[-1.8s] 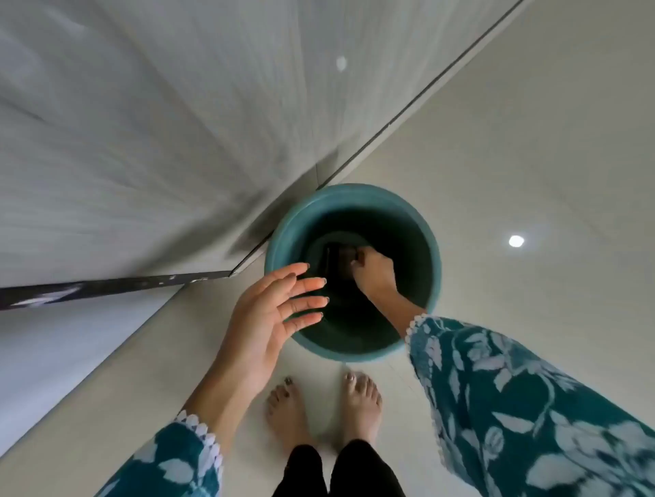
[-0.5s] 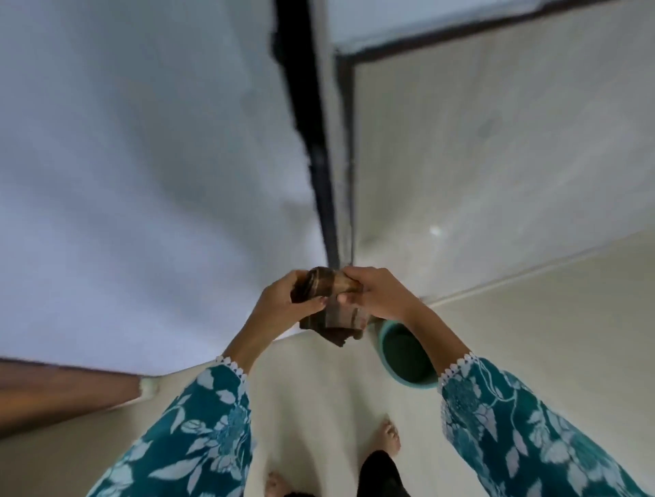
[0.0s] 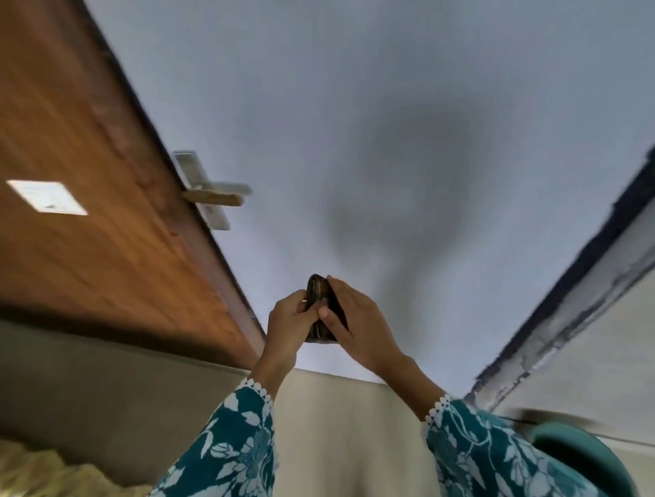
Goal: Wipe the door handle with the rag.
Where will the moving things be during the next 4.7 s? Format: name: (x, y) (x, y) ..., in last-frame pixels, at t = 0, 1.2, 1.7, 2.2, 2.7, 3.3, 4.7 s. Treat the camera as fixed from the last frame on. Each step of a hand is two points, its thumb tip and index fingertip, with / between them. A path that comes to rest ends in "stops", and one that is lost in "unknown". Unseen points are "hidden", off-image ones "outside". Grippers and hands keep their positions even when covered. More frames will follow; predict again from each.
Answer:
brown plaid rag: (321, 308) (213, 185) (206, 190) (238, 198) (222, 196) (235, 206) (202, 229)
left hand: (328, 300)/(329, 303) (115, 162)/(108, 139) (130, 157)/(117, 133) (132, 163)/(110, 134) stops
right hand: (317, 305)/(327, 278) (222, 190)/(211, 168) (176, 185)/(174, 179) (227, 207)/(216, 196) (211, 192)/(204, 184) (240, 202)/(230, 191) (207, 214)/(218, 202)

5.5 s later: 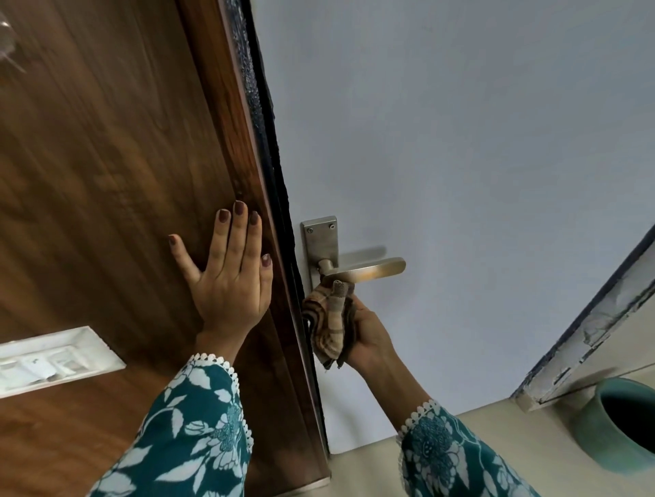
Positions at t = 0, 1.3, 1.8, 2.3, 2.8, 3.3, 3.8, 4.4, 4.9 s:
brown plaid rag: (329, 322) (361, 296) (371, 295) (379, 297) (324, 302) (335, 325) (325, 288) (350, 283) (356, 281)
left hand: (262, 251)/(250, 211) (275, 260)/(254, 223) (275, 264)/(256, 228) stops
right hand: (336, 289)/(317, 293) (368, 292)/(376, 269) (381, 288)/(388, 267) (384, 290)/(385, 269) (329, 294)/(331, 275) (337, 325)/(336, 299) (327, 280)/(323, 259) (351, 272)/(346, 257) (360, 280)/(354, 256)

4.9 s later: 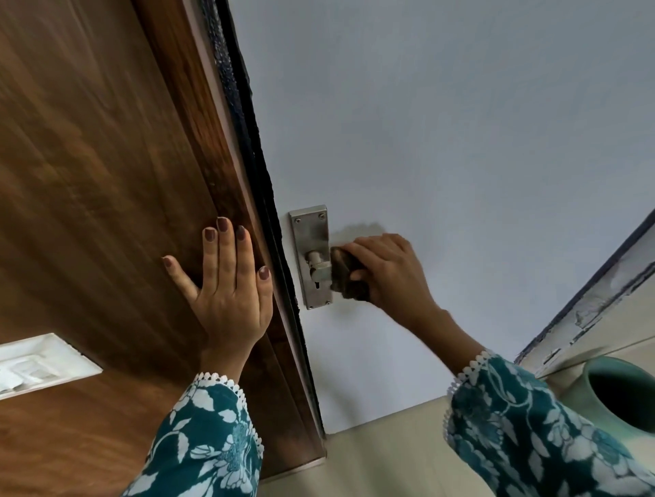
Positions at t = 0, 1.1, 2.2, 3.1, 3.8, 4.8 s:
brown plaid rag: (349, 274) (383, 276) (352, 287) (381, 269) (332, 271) (422, 298)
left hand: (258, 264)/(236, 226) (258, 263)/(238, 227) (261, 264)/(238, 229) (260, 264)/(237, 228) (259, 265)/(237, 228) (273, 265)/(237, 224)
right hand: (353, 273)/(347, 247) (390, 263)/(395, 235) (348, 268)/(349, 259) (380, 267)/(367, 255) (337, 268)/(335, 250) (427, 279)/(420, 276)

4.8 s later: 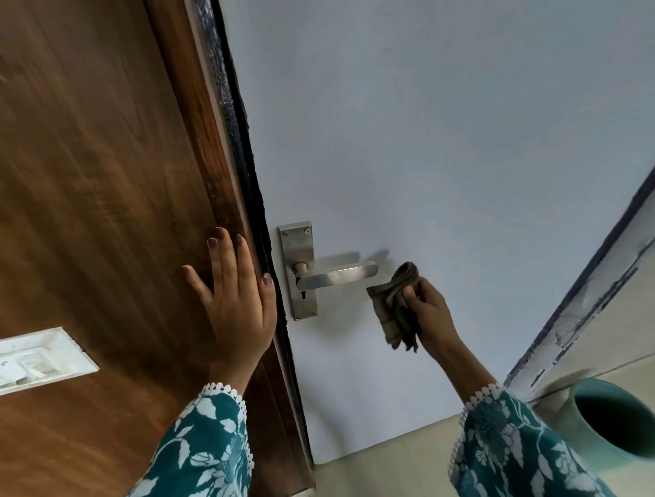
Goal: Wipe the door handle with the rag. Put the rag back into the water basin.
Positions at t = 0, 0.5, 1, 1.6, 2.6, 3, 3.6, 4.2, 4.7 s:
brown plaid rag: (397, 305) (377, 347) (355, 346) (327, 263) (342, 267) (366, 274) (428, 299) outside outside
left hand: (260, 269)/(230, 232) (364, 333)/(363, 331) (334, 324)/(337, 319) (245, 267)/(252, 250) (250, 250)/(219, 216) (252, 250)/(221, 216) (419, 279)/(397, 263) outside outside
right hand: (401, 288)/(395, 286) (411, 305)/(365, 315) (372, 335)/(359, 331) (341, 273)/(328, 257) (329, 280)/(329, 259) (366, 269)/(358, 256) (435, 287)/(421, 288) outside outside

